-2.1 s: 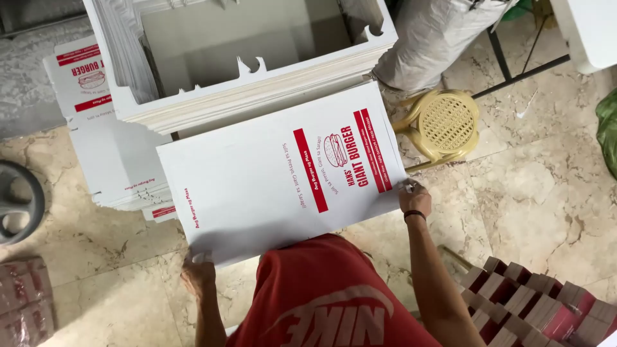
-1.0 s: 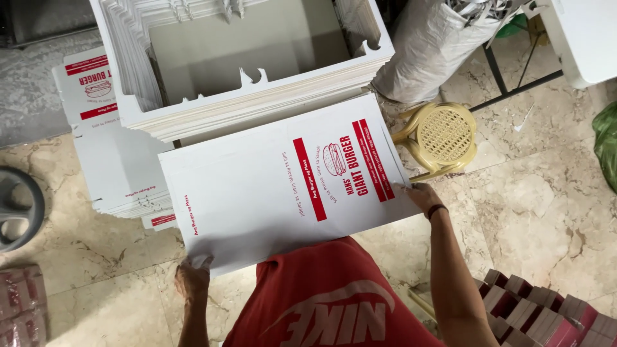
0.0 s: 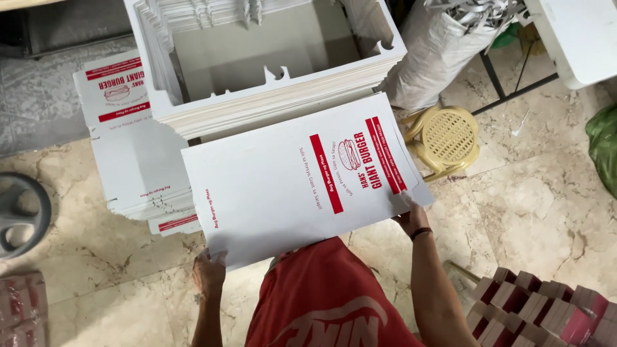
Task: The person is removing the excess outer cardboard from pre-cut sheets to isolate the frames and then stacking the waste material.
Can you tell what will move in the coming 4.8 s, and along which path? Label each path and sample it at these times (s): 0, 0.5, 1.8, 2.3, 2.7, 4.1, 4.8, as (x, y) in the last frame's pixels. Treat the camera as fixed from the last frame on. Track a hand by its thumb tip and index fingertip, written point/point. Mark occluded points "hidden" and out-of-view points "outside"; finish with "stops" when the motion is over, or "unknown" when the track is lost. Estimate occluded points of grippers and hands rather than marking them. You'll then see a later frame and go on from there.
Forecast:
bunch of printed burger box sheets: (307, 181) (306, 183) (296, 200) (297, 205) (286, 206) (291, 200) (294, 201)
left hand: (224, 250)/(208, 250) (209, 250)/(198, 246) (394, 207)/(367, 170) (382, 209)/(366, 175) (346, 148)/(340, 133) (353, 178)/(363, 151) (358, 188)/(363, 157)
right hand: (401, 193)/(400, 189) (408, 205)/(404, 202) (409, 227)/(408, 243) (403, 231)/(402, 240) (404, 180)/(405, 194) (359, 121)/(373, 121) (374, 102)/(378, 93)

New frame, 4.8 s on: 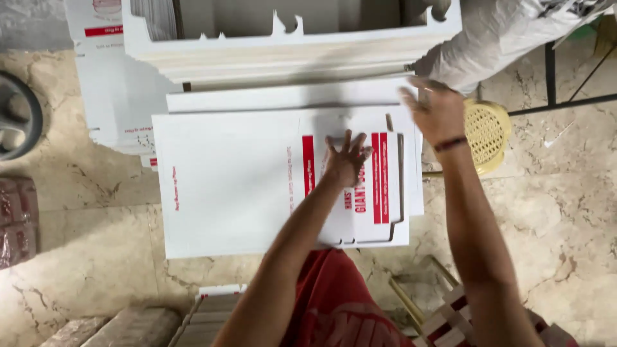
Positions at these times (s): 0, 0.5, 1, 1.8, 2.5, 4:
bunch of printed burger box sheets: (281, 181) (276, 174) (288, 168) (293, 168) (293, 180) (273, 191)
left hand: (355, 183)/(370, 150) (283, 253)/(299, 232) (283, 231)/(318, 234) (286, 220)/(320, 221) (296, 223)/(327, 210) (183, 246)/(219, 218)
right hand: (400, 92)/(407, 82) (315, 247)/(312, 248) (311, 233)/(309, 235) (306, 229)/(313, 230) (307, 233)/(296, 253) (207, 246)/(201, 261)

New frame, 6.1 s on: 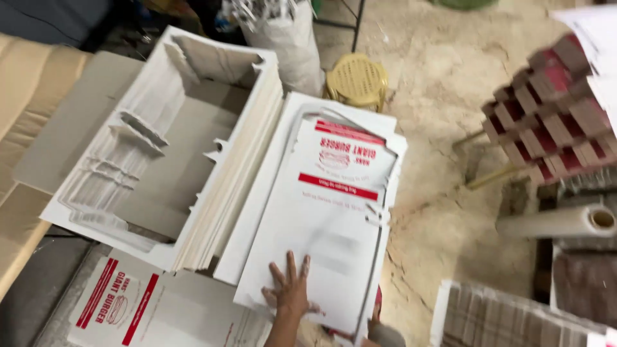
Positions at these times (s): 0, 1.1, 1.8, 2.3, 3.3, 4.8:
bunch of printed burger box sheets: (323, 222) (415, 248) (418, 315) (381, 234) (323, 197) (320, 197)
left hand: (319, 313)/(307, 259) outside/(375, 313) (269, 290)/(279, 270) (258, 343)/outside (322, 324)/(314, 303) (388, 130)/(359, 111)
right hand: (342, 338)/(343, 332) (521, 272)/(499, 277) outside/(603, 275) (463, 127)/(455, 119) (392, 125)/(400, 127) (386, 130)/(401, 129)

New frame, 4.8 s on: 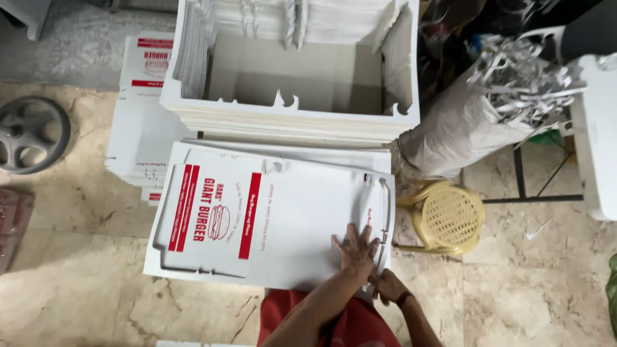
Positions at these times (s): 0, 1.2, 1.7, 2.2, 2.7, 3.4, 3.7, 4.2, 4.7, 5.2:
bunch of printed burger box sheets: (275, 217) (266, 214) (267, 210) (286, 207) (302, 216) (320, 220) (318, 214) (305, 222) (289, 220) (288, 220)
left hand: (363, 275)/(379, 236) (359, 272)/(382, 247) (358, 267)/(382, 248) (311, 260)/(323, 238) (267, 265)/(294, 234) (280, 254)/(298, 234) (277, 257)/(298, 234) (200, 176)/(200, 152) (198, 161)/(199, 155) (193, 167)/(176, 143)
right hand: (366, 271)/(371, 288) (378, 276)/(373, 286) (377, 282)/(373, 295) (355, 286)/(348, 285) (280, 277)/(278, 295) (294, 277)/(288, 279) (296, 282)/(291, 295) (294, 280)/(285, 296) (392, 272)/(407, 273) (395, 280)/(400, 274)

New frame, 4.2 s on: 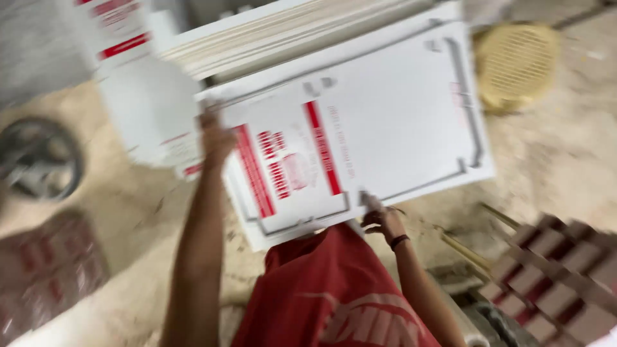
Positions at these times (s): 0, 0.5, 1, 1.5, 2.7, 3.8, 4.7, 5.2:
bunch of printed burger box sheets: (345, 135) (328, 139) (325, 140) (334, 142) (337, 122) stops
white cardboard offcut frame: hidden hidden hidden hidden (340, 138) outside outside outside
left hand: (229, 128)/(215, 102) (218, 114)/(215, 107) (224, 119)/(190, 100) (252, 208)/(247, 216) (227, 203)/(214, 204) outside outside/(141, 8) (182, 56)/(194, 42)
right hand: (373, 193)/(367, 211) (474, 147)/(490, 141) (475, 153)/(477, 146) (466, 128)/(484, 129) (484, 102)/(482, 100) outside outside outside

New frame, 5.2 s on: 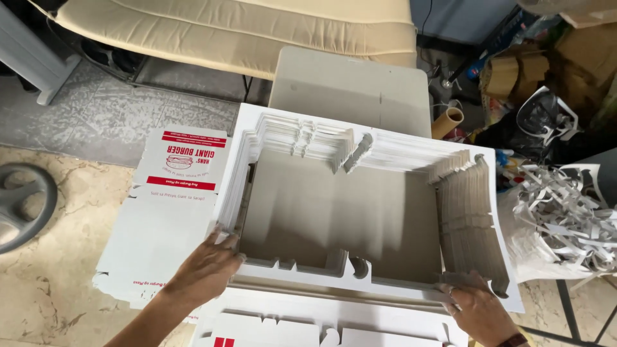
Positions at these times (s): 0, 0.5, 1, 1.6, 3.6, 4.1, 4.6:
bunch of printed burger box sheets: (328, 334) (328, 334) outside outside (181, 206) (175, 204) (175, 204)
white cardboard offcut frame: (362, 207) (348, 189) stops
left hand: (223, 263)/(241, 255) (234, 296)/(239, 252) outside outside unknown
right hand: (446, 302)/(438, 282) (449, 328)/(459, 291) outside outside (148, 280)/(156, 283) (144, 293)/(141, 314) outside

